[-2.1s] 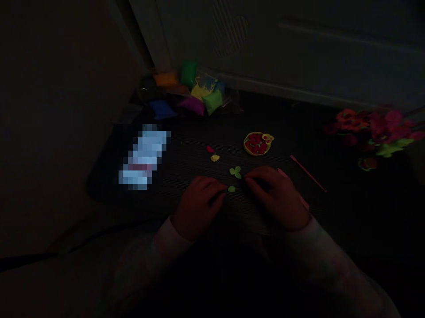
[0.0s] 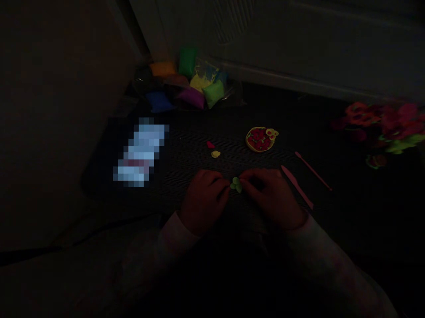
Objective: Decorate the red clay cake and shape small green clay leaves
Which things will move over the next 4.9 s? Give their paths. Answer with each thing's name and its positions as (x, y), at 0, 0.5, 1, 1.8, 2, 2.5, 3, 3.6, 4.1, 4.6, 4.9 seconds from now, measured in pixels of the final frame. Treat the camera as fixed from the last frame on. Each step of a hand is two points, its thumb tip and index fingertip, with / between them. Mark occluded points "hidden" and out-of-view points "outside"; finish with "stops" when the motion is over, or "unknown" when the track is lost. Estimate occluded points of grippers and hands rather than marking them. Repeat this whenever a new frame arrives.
left hand: (229, 189)/(230, 185) (233, 190)/(235, 183) (235, 194)/(238, 187) (230, 191)/(235, 185) (231, 193)/(238, 184) (234, 193)/(237, 187) (234, 194)/(237, 188) (239, 196)/(241, 184) (239, 196)/(240, 184) (233, 191)/(232, 181) (234, 187)/(233, 181)
right hand: (241, 181)/(238, 181) (243, 181)/(241, 180) (247, 180)/(244, 179) (242, 182)/(239, 181) (242, 182)/(239, 180) (243, 181)/(240, 180) (243, 182)/(240, 181) (244, 182)/(239, 180) (255, 178)/(250, 175) (248, 185)/(244, 176) (247, 185)/(243, 178)

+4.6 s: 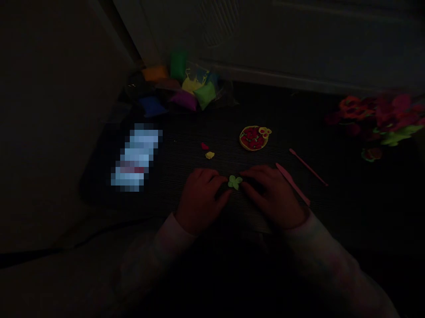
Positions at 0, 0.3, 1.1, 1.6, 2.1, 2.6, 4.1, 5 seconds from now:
green clay leaf cluster: (234, 182) (235, 182) (233, 183) (237, 181) (239, 178) (241, 170) (242, 172) (238, 169)
left hand: (229, 191)/(228, 181) (229, 188)/(229, 182) (230, 184)/(229, 180) (233, 183)/(234, 176) (238, 179)/(238, 172) (240, 171)/(239, 165) (243, 176)/(244, 170) (240, 172)/(237, 164)

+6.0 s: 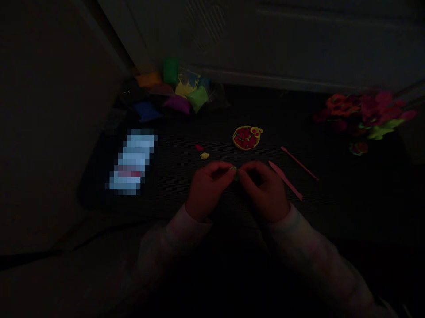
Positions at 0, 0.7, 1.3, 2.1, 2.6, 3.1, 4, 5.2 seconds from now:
small red clay piece: (199, 148) (199, 148) (199, 148) (199, 148) (201, 146) (221, 158) (232, 181) (234, 178)
left hand: (236, 171)/(234, 170) (235, 169)/(235, 168) (232, 168)/(234, 162) (203, 159)/(203, 152) (200, 148)/(206, 144) (222, 158)/(222, 158) (233, 181)/(230, 184) (233, 175)/(230, 170)
right hand: (239, 173)/(238, 174) (240, 172)/(238, 171) (239, 172)/(237, 176) (235, 173)/(235, 174) (246, 167)/(243, 168) (248, 171)/(244, 164) (233, 186)/(231, 184) (240, 184)/(238, 184)

